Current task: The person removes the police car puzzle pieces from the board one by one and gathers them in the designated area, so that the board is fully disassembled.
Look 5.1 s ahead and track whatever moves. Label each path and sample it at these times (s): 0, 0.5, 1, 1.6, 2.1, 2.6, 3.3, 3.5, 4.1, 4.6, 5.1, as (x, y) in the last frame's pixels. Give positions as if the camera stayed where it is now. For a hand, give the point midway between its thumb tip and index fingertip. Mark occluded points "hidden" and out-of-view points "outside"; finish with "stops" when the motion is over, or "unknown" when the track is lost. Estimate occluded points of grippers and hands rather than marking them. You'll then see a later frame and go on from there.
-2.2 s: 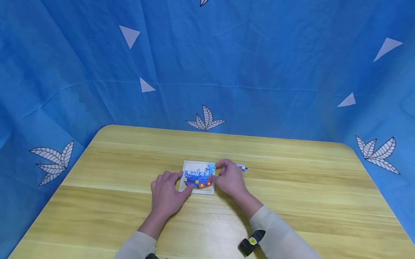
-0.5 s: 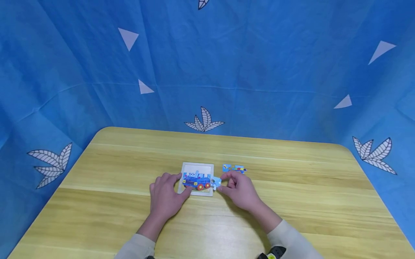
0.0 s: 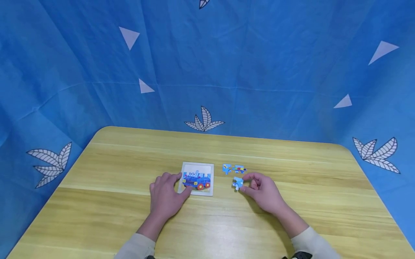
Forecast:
light blue corner puzzle piece: (237, 183) (255, 175) (255, 170) stops
right hand: (242, 184) (258, 177) (259, 171) (257, 171) (257, 170) (250, 169) (218, 172) (210, 172) (197, 170) (193, 175) (193, 176)

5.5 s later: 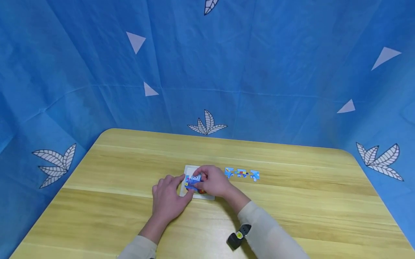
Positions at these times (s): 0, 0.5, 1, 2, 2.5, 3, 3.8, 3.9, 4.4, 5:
blue puzzle piece with car hood: (191, 179) (191, 179) (191, 178) (191, 178) (192, 178) (192, 178) (202, 178) (204, 179) (223, 185) (229, 185)
right hand: (195, 180) (196, 180) (197, 180) (197, 179) (195, 179) (194, 180) (203, 179) (207, 180) (225, 185) (231, 185)

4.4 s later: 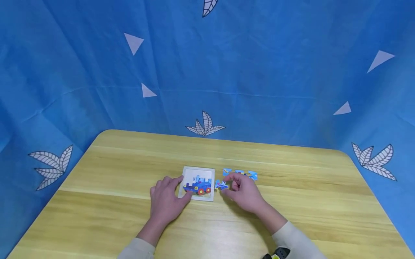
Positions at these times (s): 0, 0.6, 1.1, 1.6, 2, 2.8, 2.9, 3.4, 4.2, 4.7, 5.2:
blue puzzle piece with car hood: (221, 186) (227, 186) (227, 186) (230, 186) stops
right hand: (223, 186) (230, 186) (229, 185) (212, 183) (200, 182) (197, 184) (197, 184) (197, 183) (198, 183) (200, 184) (202, 186)

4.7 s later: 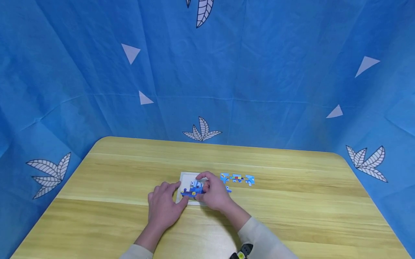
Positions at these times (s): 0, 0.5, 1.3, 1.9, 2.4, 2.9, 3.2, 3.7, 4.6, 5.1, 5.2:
blue puzzle piece with eye and yellow tab: (195, 186) (197, 187) (196, 187) (196, 185) (204, 189) (226, 189) (234, 190) (239, 191) stops
right hand: (198, 188) (199, 190) (199, 188) (198, 185) (209, 190) (230, 190) (238, 191) (241, 192) (241, 191) (232, 190) (228, 190)

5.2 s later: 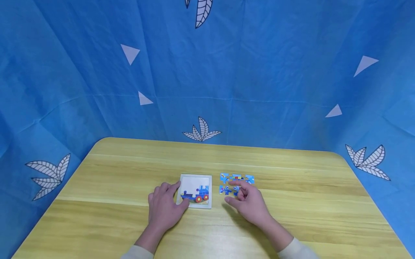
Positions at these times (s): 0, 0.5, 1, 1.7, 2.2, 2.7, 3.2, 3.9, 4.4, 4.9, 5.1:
blue puzzle piece with car rear: (204, 190) (204, 190) (203, 190) (204, 191) (203, 192) (204, 191) (203, 191) (202, 193) stops
right hand: (228, 190) (209, 193) (207, 191) (207, 194) (208, 195) (209, 195) (208, 195) (207, 196) (203, 199) stops

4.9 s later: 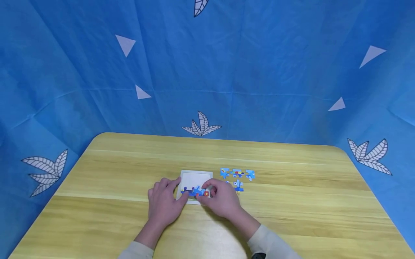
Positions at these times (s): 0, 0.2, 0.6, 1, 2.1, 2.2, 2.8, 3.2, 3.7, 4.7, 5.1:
blue puzzle piece with car rear: (198, 191) (201, 191) (209, 194) (231, 195) (251, 188) stops
right hand: (202, 193) (204, 192) (213, 196) (235, 195) (254, 188) (254, 189) (241, 187) (221, 191) (199, 190) (190, 192) (190, 192)

